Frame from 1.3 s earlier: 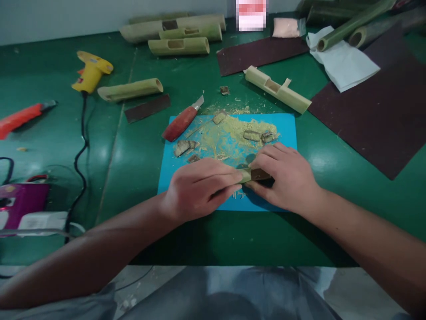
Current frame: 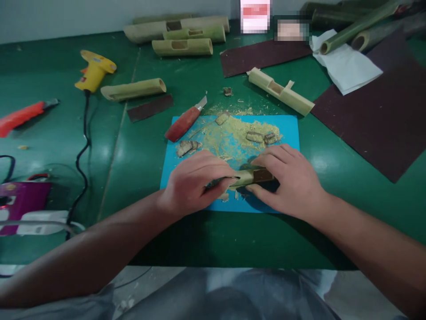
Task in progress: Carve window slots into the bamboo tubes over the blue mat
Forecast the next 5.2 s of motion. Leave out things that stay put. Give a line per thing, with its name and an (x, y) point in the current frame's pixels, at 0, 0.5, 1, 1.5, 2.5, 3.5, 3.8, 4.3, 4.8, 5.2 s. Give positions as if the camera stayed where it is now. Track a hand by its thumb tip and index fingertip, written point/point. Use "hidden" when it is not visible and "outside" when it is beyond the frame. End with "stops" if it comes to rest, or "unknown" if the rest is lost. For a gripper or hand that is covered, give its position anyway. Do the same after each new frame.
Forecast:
small folded piece of sandpaper: (216, 183) (241, 186) (244, 180) (245, 186) (245, 176) (217, 180) hidden hidden hidden hidden
left hand: (233, 177)/(239, 179) (241, 187)/(244, 188) (244, 183)/(247, 179) (244, 186)/(250, 187) (242, 175)/(250, 174) (240, 178)/(242, 180) (240, 179)/(243, 182) (241, 184)/(242, 189) stops
right hand: (247, 184)/(254, 171) (244, 187)/(248, 186) (254, 185)/(254, 192) (251, 189)/(252, 196) (250, 179)/(252, 183) (252, 180)/(252, 174) (251, 180)/(252, 175) (250, 181)/(254, 176) stops

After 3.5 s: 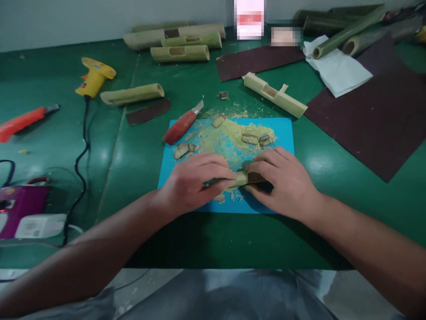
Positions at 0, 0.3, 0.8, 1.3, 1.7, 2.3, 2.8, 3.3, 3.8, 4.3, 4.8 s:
left hand: (234, 180)/(237, 182) (235, 181)/(238, 183) (236, 186)/(237, 190) (234, 186)/(235, 189) (235, 185)/(236, 189) (240, 185)/(240, 189) (242, 186)/(240, 191) (242, 184)/(242, 188) (244, 186)/(242, 192) (245, 184)/(244, 187) (243, 182)/(243, 185)

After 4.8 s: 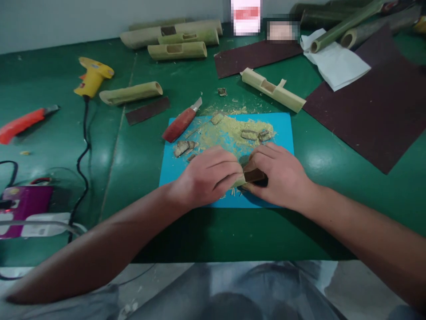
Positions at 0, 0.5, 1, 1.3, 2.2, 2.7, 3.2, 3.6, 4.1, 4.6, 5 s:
small folded piece of sandpaper: hidden hidden hidden hidden (211, 190) (213, 180) (210, 188) (209, 183) (210, 190) (208, 184) (210, 189)
left hand: (244, 177)/(243, 180) (239, 178)/(241, 182) (235, 178)/(237, 183) (232, 180)/(234, 185) (226, 179)/(229, 184) (227, 172)/(230, 176) (225, 174)/(229, 179) stops
right hand: (242, 182)/(250, 174) (242, 182)/(250, 174) (242, 181)/(250, 174) (242, 182)/(250, 175) (242, 182)/(250, 176) (248, 176)/(254, 170) stops

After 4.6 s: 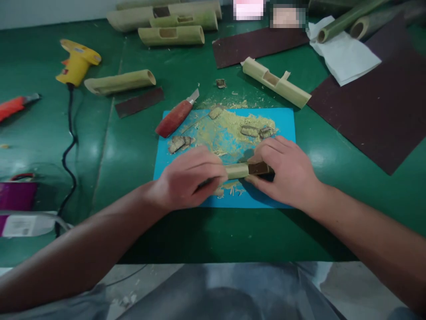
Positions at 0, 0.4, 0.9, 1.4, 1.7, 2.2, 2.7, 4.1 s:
small folded piece of sandpaper: (206, 183) (207, 189) (208, 189) (207, 177) (210, 175) (209, 182) (209, 189) hidden

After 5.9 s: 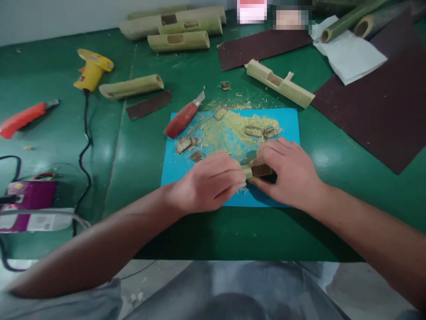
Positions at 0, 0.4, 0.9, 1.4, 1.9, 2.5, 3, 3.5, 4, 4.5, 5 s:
left hand: (238, 174)/(240, 179) (240, 175)/(241, 180) (240, 174)/(242, 179) (243, 174)/(244, 179) (244, 171)/(244, 176) (247, 174)/(246, 178) (248, 173)/(247, 178) (250, 177)/(247, 182) (249, 175)/(247, 180) (249, 172)/(246, 177) (244, 173)/(244, 177)
right hand: (249, 175)/(258, 169) (248, 175)/(257, 168) (249, 174)/(257, 169) (246, 176)/(256, 169) (247, 175)/(256, 170) (248, 173)/(255, 169) (247, 175)/(255, 169) (247, 176)/(244, 157) (247, 174)/(244, 155) (247, 175)/(245, 159) (246, 175)/(248, 162)

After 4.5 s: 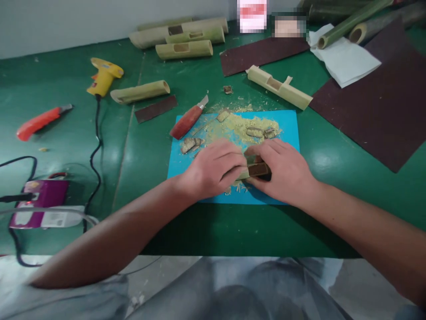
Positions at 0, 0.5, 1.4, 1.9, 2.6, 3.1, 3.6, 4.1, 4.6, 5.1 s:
left hand: (250, 171)/(247, 176) (245, 172)/(245, 176) (240, 177)/(241, 180) (239, 175)/(240, 181) (232, 176)/(236, 180) (232, 178)/(236, 183) (233, 179)/(235, 184) (227, 177)/(232, 181) (233, 169)/(236, 172) (232, 171)/(235, 176)
right hand: (248, 174)/(246, 159) (248, 174)/(249, 162) (246, 176)/(252, 171) (246, 177)/(252, 171) (247, 177)/(252, 171) (247, 177)/(251, 170) (247, 176)/(251, 170) (247, 177)/(250, 170) (254, 169)/(256, 163) (254, 169)/(256, 162)

